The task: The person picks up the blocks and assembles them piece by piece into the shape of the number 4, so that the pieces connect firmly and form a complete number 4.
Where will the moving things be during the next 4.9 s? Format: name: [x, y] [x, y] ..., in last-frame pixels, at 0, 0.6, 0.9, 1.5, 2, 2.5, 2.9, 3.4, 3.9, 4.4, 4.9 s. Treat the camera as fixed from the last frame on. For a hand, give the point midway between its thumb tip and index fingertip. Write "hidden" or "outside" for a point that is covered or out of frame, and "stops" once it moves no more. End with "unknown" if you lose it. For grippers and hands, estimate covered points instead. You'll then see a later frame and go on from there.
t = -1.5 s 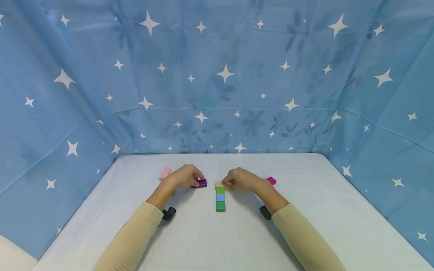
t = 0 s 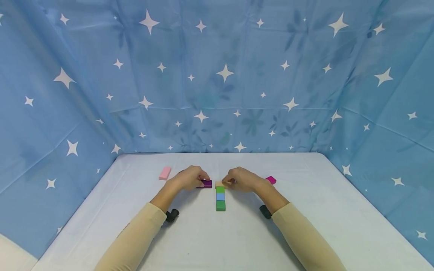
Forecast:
left hand: [210, 184] [212, 184] [213, 184] [213, 185] [213, 185] [214, 184] [212, 180] [199, 171] [192, 170] [191, 171] [189, 174]

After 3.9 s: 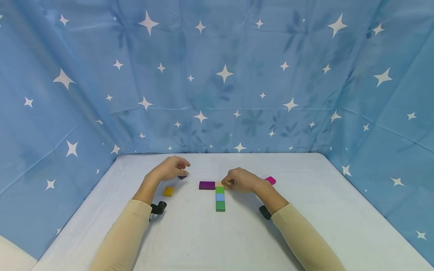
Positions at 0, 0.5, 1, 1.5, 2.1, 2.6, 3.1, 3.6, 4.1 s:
small dark purple block: [182, 176] [182, 176] [184, 175] [185, 175] [189, 178] [193, 179] [194, 180] stops
left hand: [192, 170] [190, 171] [189, 174] [189, 175] [194, 178] [197, 180] [199, 181] stops

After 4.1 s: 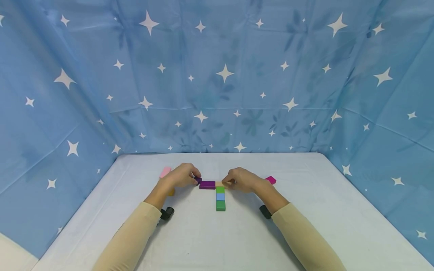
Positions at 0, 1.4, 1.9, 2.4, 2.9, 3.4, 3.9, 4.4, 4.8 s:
left hand: [202, 181] [203, 180] [198, 174] [191, 169] [186, 167] [177, 171] [171, 171] stops

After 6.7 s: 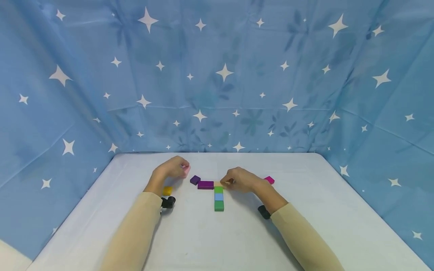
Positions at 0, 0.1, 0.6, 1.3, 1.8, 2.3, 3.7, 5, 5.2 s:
long light pink block: [185, 171] [187, 170] [188, 170] [189, 169] [192, 168] [194, 169] [200, 170] stops
left hand: [190, 170] [191, 169] [192, 169] [194, 168] [196, 168] [199, 170] [203, 169] [206, 169] [206, 170]

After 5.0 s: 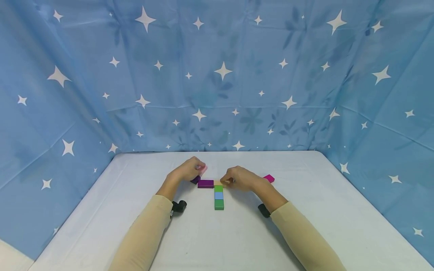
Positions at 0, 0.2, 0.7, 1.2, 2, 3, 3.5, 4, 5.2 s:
left hand: [206, 168] [206, 168] [206, 169] [206, 169] [207, 169] [207, 170] [206, 168] [206, 161] [184, 164]

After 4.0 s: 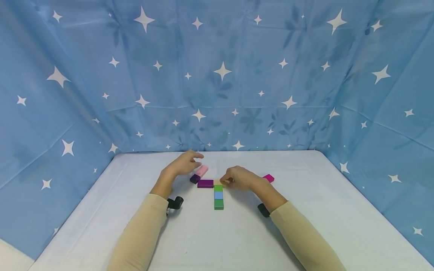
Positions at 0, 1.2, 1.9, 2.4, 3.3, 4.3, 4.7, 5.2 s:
small yellow block: hidden [166, 191] [166, 191] [167, 190] [172, 190] [176, 185] [178, 183] [180, 178]
left hand: [205, 161] [183, 164] [176, 184] [172, 191] [176, 190] [178, 186] [179, 182] [183, 178]

